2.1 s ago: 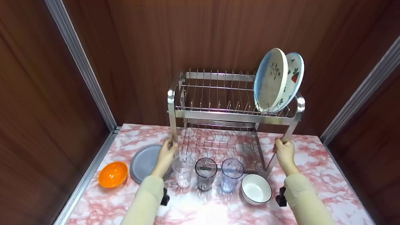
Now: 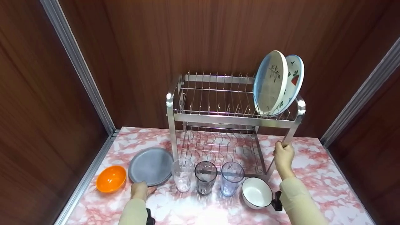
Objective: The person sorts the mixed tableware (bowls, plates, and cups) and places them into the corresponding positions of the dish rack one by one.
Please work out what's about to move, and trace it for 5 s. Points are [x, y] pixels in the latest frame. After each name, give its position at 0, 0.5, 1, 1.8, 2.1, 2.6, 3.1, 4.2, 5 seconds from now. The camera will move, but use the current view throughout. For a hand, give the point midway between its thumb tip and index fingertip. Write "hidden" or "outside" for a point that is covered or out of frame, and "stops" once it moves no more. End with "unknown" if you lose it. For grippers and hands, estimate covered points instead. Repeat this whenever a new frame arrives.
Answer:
gray plate: hidden hidden [147, 155] [144, 163] [144, 165] [150, 171] [161, 174] [200, 177] [225, 183]
right hand: [281, 143] [281, 144] [280, 144] [280, 144] [280, 144] [280, 143] [279, 143] [261, 169] [251, 192]

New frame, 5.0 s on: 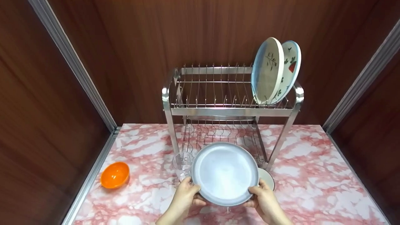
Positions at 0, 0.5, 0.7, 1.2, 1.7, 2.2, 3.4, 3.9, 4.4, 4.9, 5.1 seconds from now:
gray plate: [225, 174] [244, 170] [249, 168] [260, 165] [263, 163] [270, 157] [258, 120] [248, 108] [243, 96] [243, 86] [246, 80]
left hand: [205, 179] [175, 148] [173, 141] [179, 133] stops
right hand: [251, 181] [269, 179] [274, 179] [286, 176] [289, 174] [297, 168] [288, 128] [277, 114] [272, 102] [273, 91] [275, 86]

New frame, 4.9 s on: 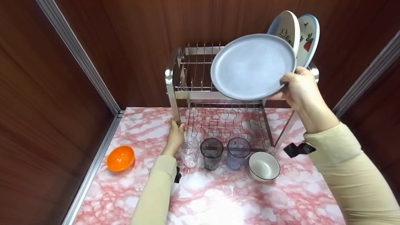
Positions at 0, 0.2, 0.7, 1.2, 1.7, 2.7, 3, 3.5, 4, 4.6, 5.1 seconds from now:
gray plate: [253, 67] [256, 60] [263, 50] [271, 43] [276, 39] [277, 31] [273, 36] [270, 46] [268, 50] stops
right hand: [286, 73] [289, 66] [293, 59] [300, 54] [303, 51] [301, 41] [296, 43] [291, 48] [286, 50] [287, 47] [286, 45]

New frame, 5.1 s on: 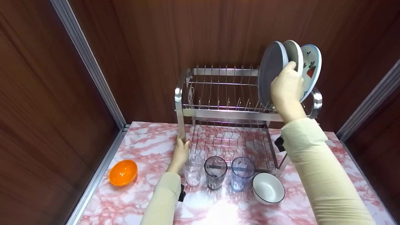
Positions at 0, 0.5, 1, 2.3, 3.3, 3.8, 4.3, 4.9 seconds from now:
right hand: [290, 70] [290, 69] [289, 70] [290, 72] [289, 79] [286, 121] [271, 162] [252, 181]

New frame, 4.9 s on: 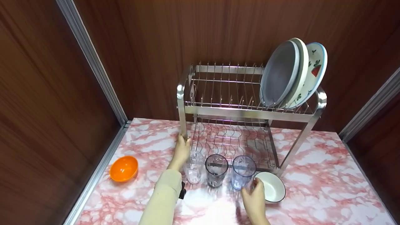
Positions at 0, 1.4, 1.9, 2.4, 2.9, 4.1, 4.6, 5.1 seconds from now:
blue translucent cup: [242, 173] [241, 171] [241, 172] [247, 179] [255, 156] [255, 129] [256, 130] [257, 134]
right hand: [253, 180] [242, 177] [242, 178] [239, 185] [253, 161] [264, 133] [266, 129] [266, 128]

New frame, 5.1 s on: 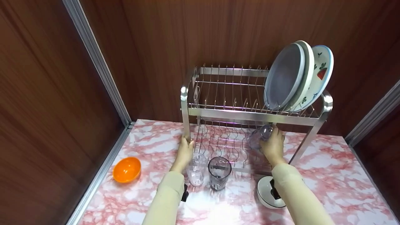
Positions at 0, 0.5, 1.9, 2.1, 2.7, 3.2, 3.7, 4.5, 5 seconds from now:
right hand: [270, 131] [265, 129] [261, 123] [262, 123] [264, 125] [258, 138] [244, 164] [225, 181] [221, 180]

